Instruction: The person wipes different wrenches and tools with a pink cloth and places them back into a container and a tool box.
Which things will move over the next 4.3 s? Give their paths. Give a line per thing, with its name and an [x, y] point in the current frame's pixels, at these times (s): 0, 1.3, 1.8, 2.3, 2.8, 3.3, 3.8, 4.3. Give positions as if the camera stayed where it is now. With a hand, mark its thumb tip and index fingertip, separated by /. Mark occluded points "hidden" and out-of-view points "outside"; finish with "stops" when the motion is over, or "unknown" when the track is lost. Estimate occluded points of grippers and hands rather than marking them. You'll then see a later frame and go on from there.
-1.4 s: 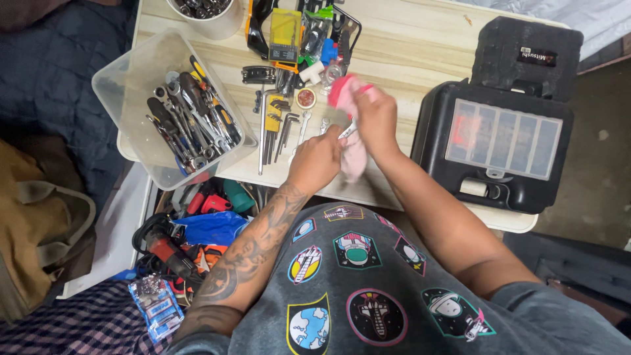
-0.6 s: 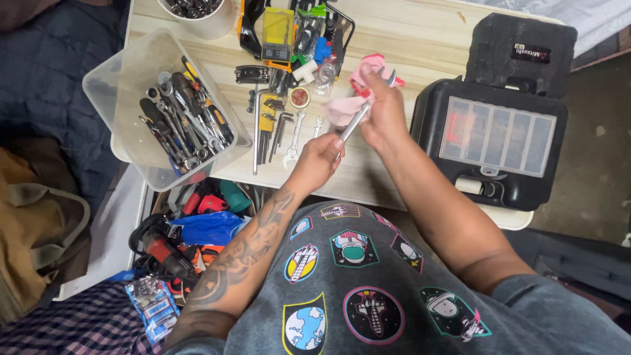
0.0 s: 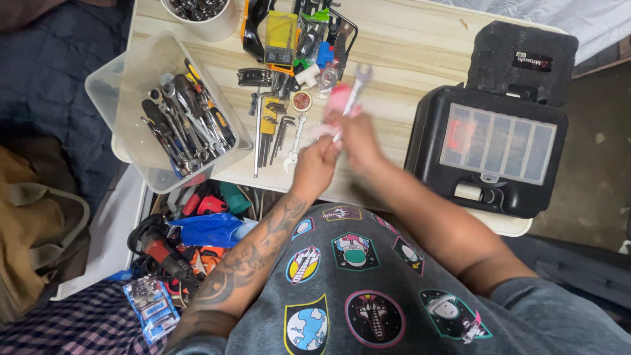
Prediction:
pink cloth with red trim: [340, 106] [353, 121] [356, 136] [331, 158] [324, 162] stops
large silver open-end wrench: [351, 103] [311, 111] [301, 124] [294, 132] [198, 133] [197, 120] [212, 122] hidden
left hand: [337, 144]/[336, 147] [312, 110]/[312, 105] [308, 122]/[314, 124] [304, 133]/[306, 142] [213, 139]/[220, 150] [211, 132]/[214, 138] [220, 123]/[217, 127] [200, 131]/[203, 141]
right hand: [334, 108]/[331, 112] [351, 121]/[351, 111] [351, 139]/[352, 123] [331, 145]/[327, 141] [216, 171]/[216, 152] [210, 153]/[211, 143] [217, 149]/[219, 139] [208, 149]/[205, 142]

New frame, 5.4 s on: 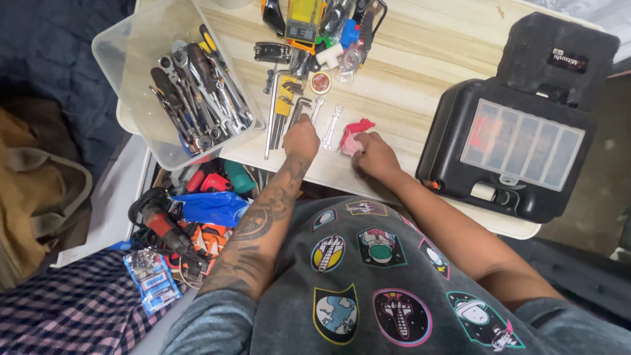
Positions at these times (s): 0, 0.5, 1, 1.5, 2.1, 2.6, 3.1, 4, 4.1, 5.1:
pink cloth with red trim: [353, 137] [357, 140] [362, 139] [364, 104] [360, 96] [382, 92] [364, 97] [365, 118] [370, 115] [358, 100]
medium silver open-end wrench: [314, 118] [313, 119] [334, 125] [361, 124] [357, 131] [364, 118] [360, 122] [340, 100] [352, 102] hidden
left hand: [308, 131]/[306, 125] [307, 132]/[305, 129] [333, 131]/[330, 135] [361, 132]/[363, 123] [355, 124]/[359, 137] [354, 130]/[359, 144] [352, 134]/[360, 142] [324, 93]/[330, 91] [331, 101]/[338, 98] [358, 125]/[361, 118]
right hand: [359, 153]/[357, 138] [359, 155]/[361, 138] [362, 137]/[364, 130] [359, 93]/[369, 109] [388, 70]/[369, 64] [395, 66]/[381, 84] [380, 75]/[361, 82] [367, 106]/[362, 97] [372, 101]/[369, 93] [352, 109]/[358, 110]

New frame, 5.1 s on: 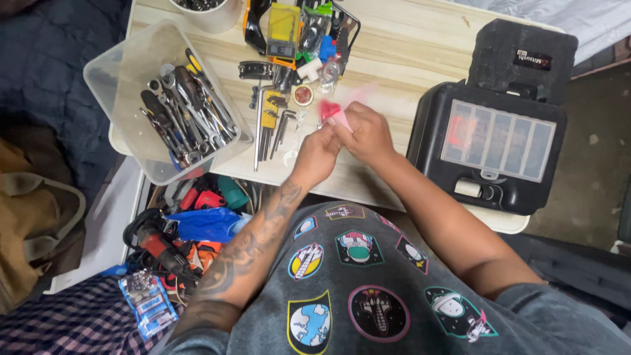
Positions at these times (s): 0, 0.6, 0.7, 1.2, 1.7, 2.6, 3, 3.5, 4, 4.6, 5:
pink cloth with red trim: [337, 113] [358, 115] [344, 118] [337, 118] [337, 148] [340, 115] [356, 120] [327, 159] stops
medium silver open-end wrench: hidden [340, 125] [335, 126] [346, 106] [325, 128] [326, 135] [327, 138] [307, 136] [227, 142] [236, 130] [234, 126]
left hand: [341, 137]/[342, 131] [335, 136]/[338, 142] [334, 132]/[338, 140] [334, 139]/[337, 148] [325, 122]/[333, 125] [344, 148]/[348, 140] [326, 144]/[327, 144] [304, 130]/[307, 128] [225, 134]/[231, 130] [246, 123]/[242, 123] [242, 120]/[239, 118]
right hand: [332, 122]/[338, 123] [376, 88]/[361, 84] [356, 101]/[340, 102] [337, 115]/[328, 118] [326, 143]/[325, 146] [343, 116]/[345, 123] [352, 120]/[351, 125] [317, 127]/[316, 129] [248, 164]/[246, 159] [239, 168]/[237, 144] [237, 172]/[238, 145]

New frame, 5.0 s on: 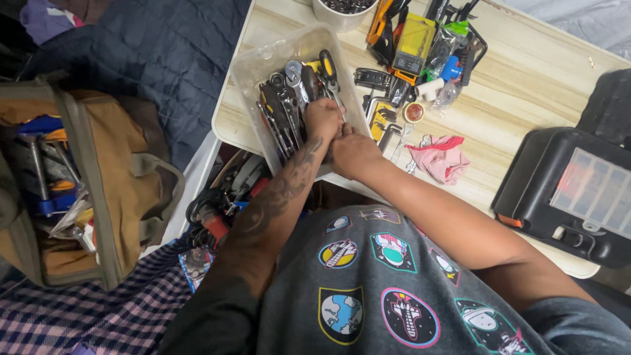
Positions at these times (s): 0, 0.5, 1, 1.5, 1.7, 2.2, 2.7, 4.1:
pink cloth with red trim: [439, 158] [439, 158] [439, 158] [446, 133] [420, 134] [445, 144] [465, 123] [491, 108]
small silver open-end wrench: hidden hidden hidden hidden hidden [407, 132] [437, 131] [469, 130]
left hand: [343, 108]/[339, 106] [332, 108]/[325, 110] [333, 99]/[326, 107] [417, 137]/[410, 136] [401, 144]/[398, 141] [406, 143]/[398, 138] [439, 148]/[442, 138] [464, 134]/[463, 145]
right hand: [340, 156]/[344, 131] [329, 157]/[331, 132] [338, 152]/[334, 144] [415, 149]/[423, 124] [426, 152]/[426, 139] [445, 154]/[449, 148] [460, 130]/[464, 120] [481, 104]/[473, 103]

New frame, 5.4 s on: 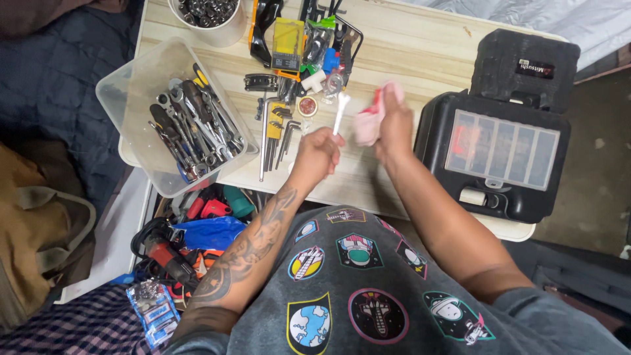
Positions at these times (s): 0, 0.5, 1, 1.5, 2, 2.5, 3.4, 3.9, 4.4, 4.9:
pink cloth with red trim: [375, 116] [359, 103] [366, 108] [341, 120] [318, 125] [238, 162] [246, 164] [243, 163] [236, 162] [299, 129]
small silver open-end wrench: [338, 116] [349, 135] [341, 127] [340, 130] [294, 120] [217, 123] hidden hidden hidden hidden
left hand: [332, 141]/[341, 146] [345, 148]/[347, 158] [334, 145]/[339, 154] [336, 147]/[338, 148] [306, 145]/[309, 148] [233, 148]/[238, 150] [224, 155]/[224, 155] [218, 148]/[223, 153] [214, 151]/[210, 151] [285, 126]/[289, 127]
right hand: [387, 87]/[376, 88] [350, 102]/[350, 103] [364, 95]/[356, 99] [336, 119]/[334, 130] [324, 100]/[317, 116] [228, 153]/[223, 133] [221, 143]/[212, 139] [212, 150]/[201, 149] [213, 134]/[212, 138] [297, 129]/[291, 114]

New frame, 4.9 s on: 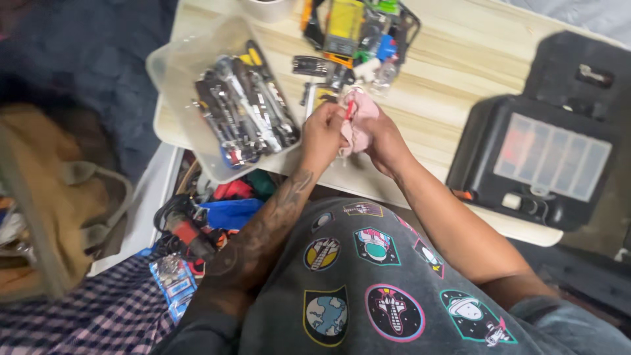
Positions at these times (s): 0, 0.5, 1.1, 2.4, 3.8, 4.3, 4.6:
pink cloth with red trim: [357, 118] [406, 144] [423, 103] [416, 106] [415, 131] [437, 108] [399, 126]
small silver wrench: [373, 128] [372, 124] hidden [414, 108] [402, 117] [410, 145] hidden
left hand: [341, 114]/[343, 115] [366, 138]/[364, 129] [408, 137]/[410, 122] [406, 131]/[414, 133] [404, 117]/[401, 104] [398, 129]/[399, 112] [385, 124]/[389, 119]
right hand: [358, 119]/[351, 102] [406, 145]/[412, 130] [422, 116]/[429, 103] [407, 104]/[402, 100] [416, 107]/[403, 123] [448, 86]/[432, 91] [393, 142]/[399, 129]

